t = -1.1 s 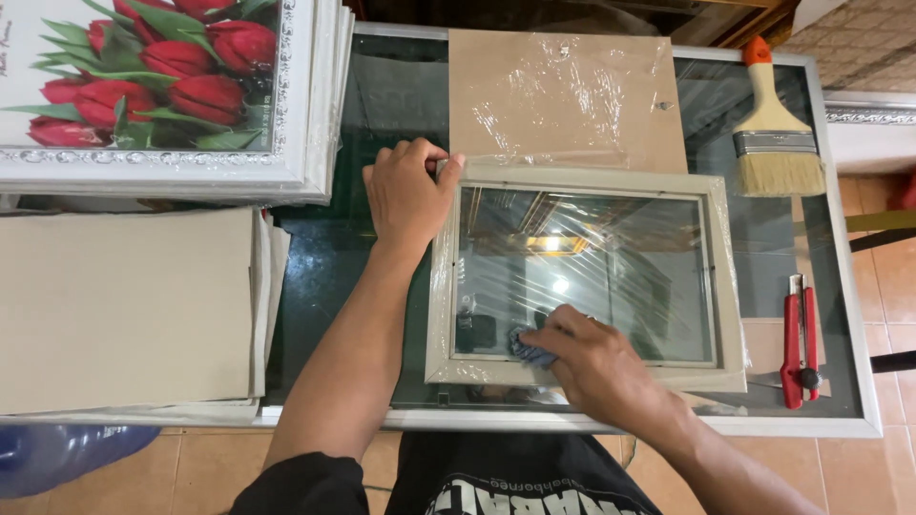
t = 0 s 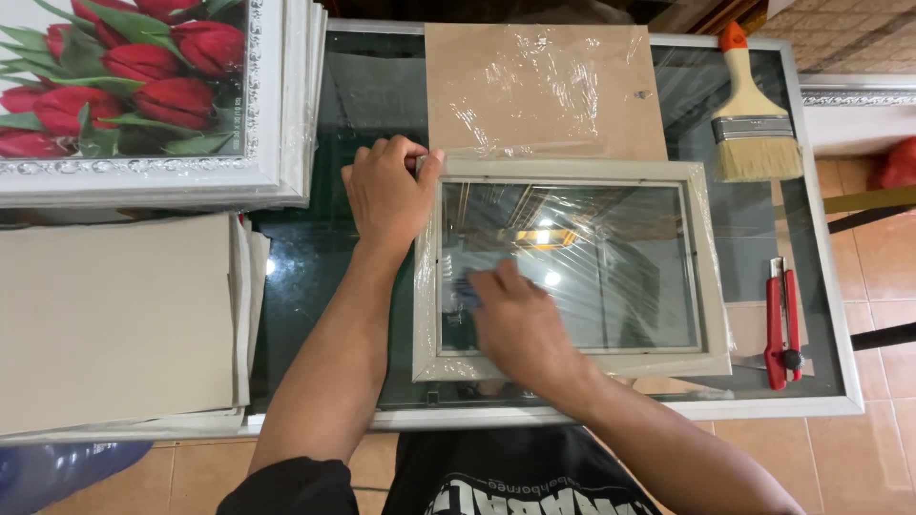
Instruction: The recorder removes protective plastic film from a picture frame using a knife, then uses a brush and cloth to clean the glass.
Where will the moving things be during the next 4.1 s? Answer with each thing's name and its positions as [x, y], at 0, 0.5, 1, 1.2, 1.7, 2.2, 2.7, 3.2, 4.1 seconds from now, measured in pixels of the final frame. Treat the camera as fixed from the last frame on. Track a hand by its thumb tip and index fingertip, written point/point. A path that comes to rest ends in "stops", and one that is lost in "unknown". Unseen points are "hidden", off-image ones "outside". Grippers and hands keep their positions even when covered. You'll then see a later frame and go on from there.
small blue cloth: [468, 290] [606, 241] [639, 220] [590, 217] [648, 213] [633, 201] [457, 202] [661, 217] [478, 296]
right hand: [496, 307]/[488, 276] [594, 254]/[608, 232] [631, 212]/[635, 194] [597, 216]/[595, 199] [641, 207]/[645, 186] [631, 199]/[639, 186] [462, 208]/[471, 186] [648, 216]/[663, 205] [490, 306]/[498, 284]

